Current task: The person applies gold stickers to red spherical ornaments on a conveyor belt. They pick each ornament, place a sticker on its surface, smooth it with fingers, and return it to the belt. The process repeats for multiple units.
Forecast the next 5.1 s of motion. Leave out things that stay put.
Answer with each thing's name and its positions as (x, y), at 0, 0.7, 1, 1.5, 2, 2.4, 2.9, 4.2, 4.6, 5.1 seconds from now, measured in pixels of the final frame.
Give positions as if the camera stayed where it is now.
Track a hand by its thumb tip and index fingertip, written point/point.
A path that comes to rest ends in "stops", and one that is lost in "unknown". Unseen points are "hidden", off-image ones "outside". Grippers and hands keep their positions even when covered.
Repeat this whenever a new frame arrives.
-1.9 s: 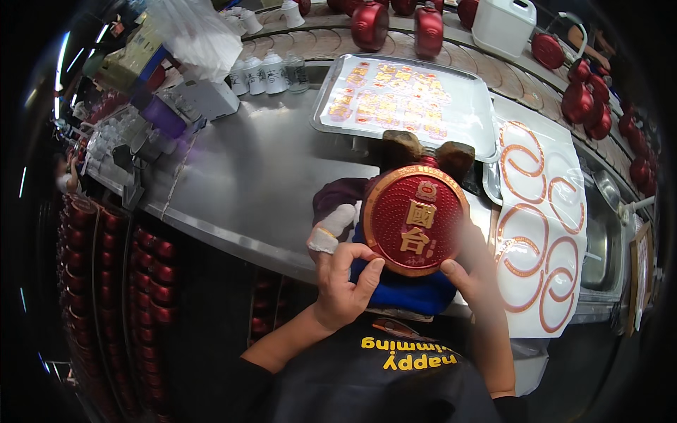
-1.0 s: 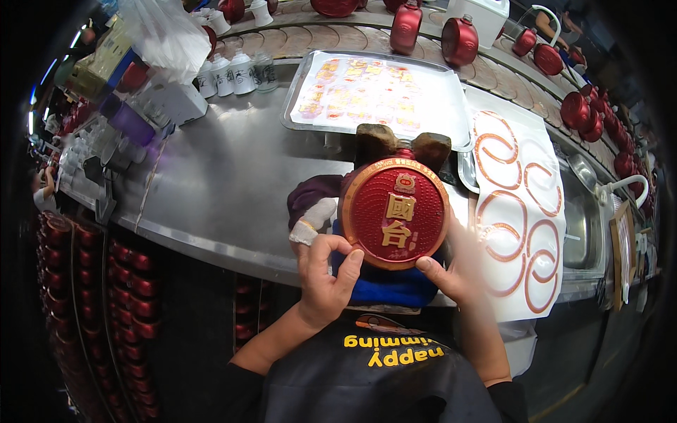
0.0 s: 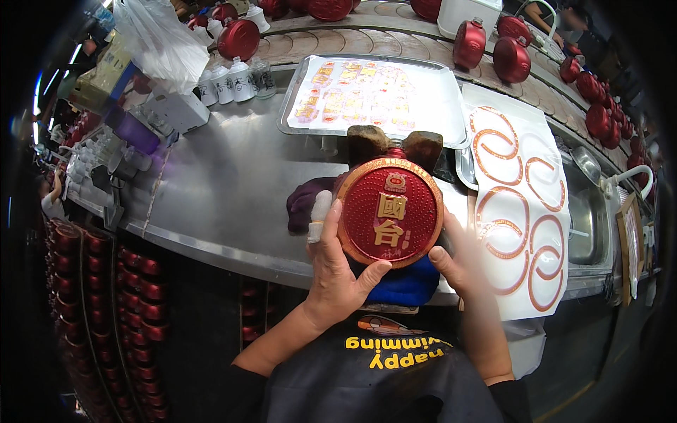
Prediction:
left hand: (392, 267)/(335, 201) (393, 269)/(337, 203) (381, 262)/(330, 202) (374, 257)/(334, 198) (379, 255)/(338, 197) (374, 253)/(335, 197) (382, 254)/(337, 197) (406, 219)/(408, 155) (426, 260)/(441, 201) (424, 298)/(434, 264)
right hand: (419, 251)/(433, 200) (408, 260)/(432, 197) (414, 261)/(430, 204) (417, 259)/(431, 209) (419, 259)/(433, 207) (417, 258)/(433, 209) (418, 260)/(435, 209) (407, 273)/(428, 210) (470, 255)/(484, 213) (488, 256)/(496, 250)

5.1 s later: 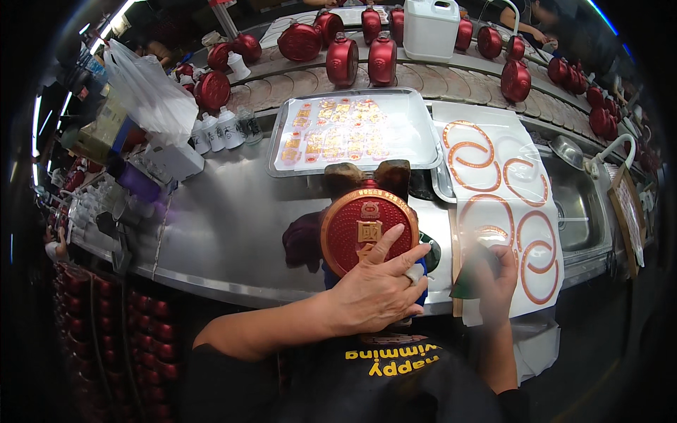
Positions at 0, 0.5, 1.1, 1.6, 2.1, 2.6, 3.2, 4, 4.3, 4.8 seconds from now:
green scraper card: (469, 277) (424, 254) (399, 298) (394, 287) (388, 275) (335, 228) (446, 249) (453, 258) (452, 261) hidden
left hand: (417, 309)/(422, 277) (361, 279)/(313, 228) (354, 274)/(312, 228) (353, 276)/(317, 227) (345, 274)/(320, 230) (335, 283)/(317, 242) (367, 312)/(352, 261) (416, 258)/(421, 215) (351, 235)/(350, 198) (283, 243)/(283, 232)
right hand: (474, 261)/(480, 255) (421, 253)/(429, 242) (407, 303)/(403, 299) (428, 245)/(431, 232) (395, 279)/(396, 272) (339, 237)/(337, 223) (443, 237)/(445, 231) (454, 241)/(453, 237) (453, 244)/(452, 238) (431, 258)/(432, 229)

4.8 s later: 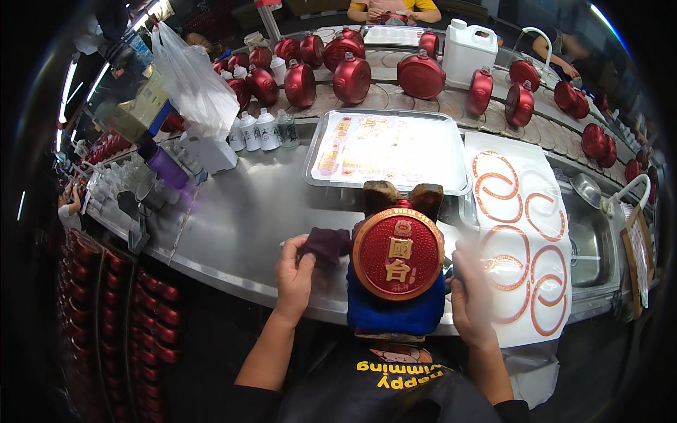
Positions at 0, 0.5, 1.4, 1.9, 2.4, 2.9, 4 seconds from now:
purple cloth: (326, 246) (422, 242) (393, 268) (402, 246) (385, 243) (405, 233) (435, 288)
left hand: (310, 249)/(312, 239) (413, 229)/(420, 214) (376, 277)/(389, 256) (386, 257)/(398, 235) (367, 253)/(384, 234) (389, 236)/(400, 223) (430, 272)/(439, 262)
right hand: (450, 280)/(454, 253) (409, 305)/(445, 247) (410, 302)/(441, 246) (410, 302)/(440, 246) (407, 305)/(439, 248) (407, 304)/(441, 247) (417, 303)/(459, 253)

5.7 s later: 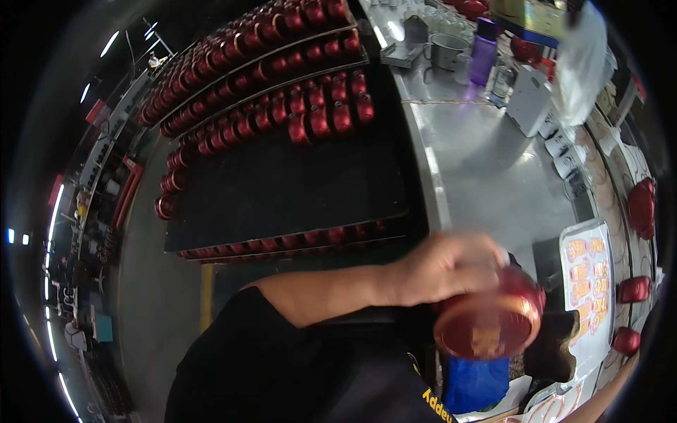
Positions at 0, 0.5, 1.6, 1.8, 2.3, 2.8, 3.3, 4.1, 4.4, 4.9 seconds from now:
red round bottle with gold ring and lettering: (490, 315) (270, 154) hidden hidden hidden hidden hidden hidden hidden hidden
red round bottle without gold ring: hidden hidden (539, 416) (503, 379) (516, 366) stops
gold lettering sticker: hidden hidden hidden hidden hidden (579, 359) (592, 377) (512, 374) stops
left hand: (495, 294)/(504, 273) (265, 141)/(258, 142) (428, 192)/(445, 173) (509, 366)/(549, 342) (525, 361)/(542, 325) (517, 361)/(536, 328) (524, 353)/(536, 327) (491, 376)/(543, 320) (492, 369)/(541, 319) (488, 370)/(542, 320)

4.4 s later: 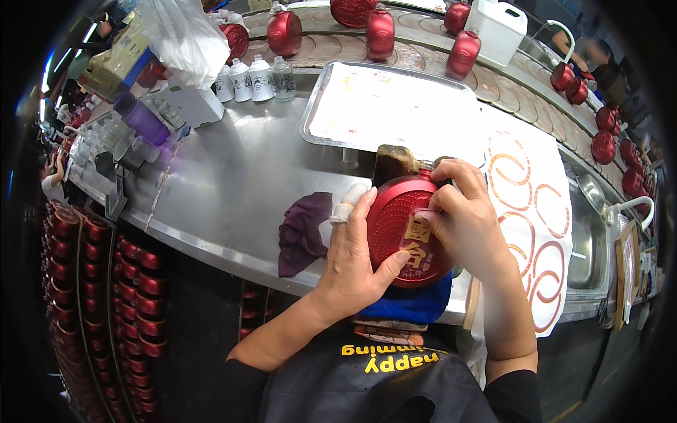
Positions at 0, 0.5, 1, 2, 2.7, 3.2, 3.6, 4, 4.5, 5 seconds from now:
left hand: (408, 259)/(370, 190) (407, 264)/(372, 189) (408, 264)/(370, 192) (407, 264)/(369, 193) (409, 266)/(369, 195) (408, 261)/(370, 196) (413, 209)/(392, 176) (421, 207)/(393, 177) (420, 209)/(393, 178) (413, 207)/(393, 176)
right hand: (426, 213)/(437, 204) (425, 214)/(440, 203) (423, 211)/(439, 200) (423, 211)/(439, 201) (437, 213)/(443, 191) (427, 255)/(425, 216) (439, 241)/(455, 197) (436, 243)/(453, 199) (436, 243)/(453, 199) (460, 212)/(464, 198)

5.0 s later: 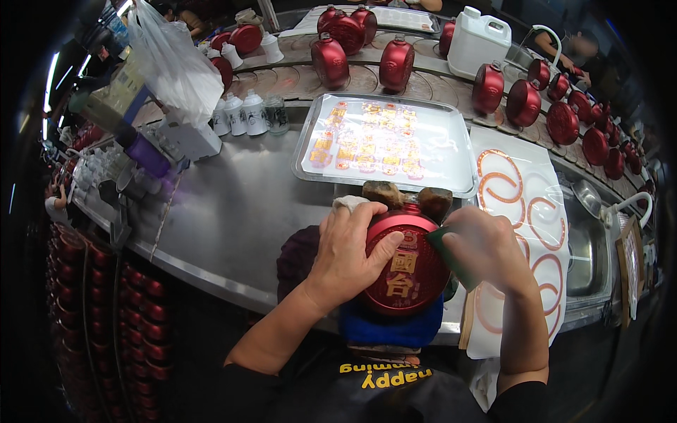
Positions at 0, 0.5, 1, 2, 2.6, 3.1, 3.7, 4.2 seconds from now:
green scraper card: (451, 255) (433, 243) hidden hidden hidden (431, 213) (394, 323) (391, 245)
left hand: (400, 238)/(381, 209) (408, 245)/(409, 225) (410, 246)/(410, 232) (399, 286)/(370, 228) (398, 286)/(367, 228) (406, 293)/(402, 224) (368, 314)/(358, 259) (381, 320)/(337, 252)
right hand: (447, 240)/(450, 225) (439, 239)/(435, 226) (428, 251)/(430, 236) (421, 245)/(431, 239) (438, 256)/(418, 234) (438, 223)/(449, 212) (408, 319)/(406, 317) (397, 262)/(399, 261)

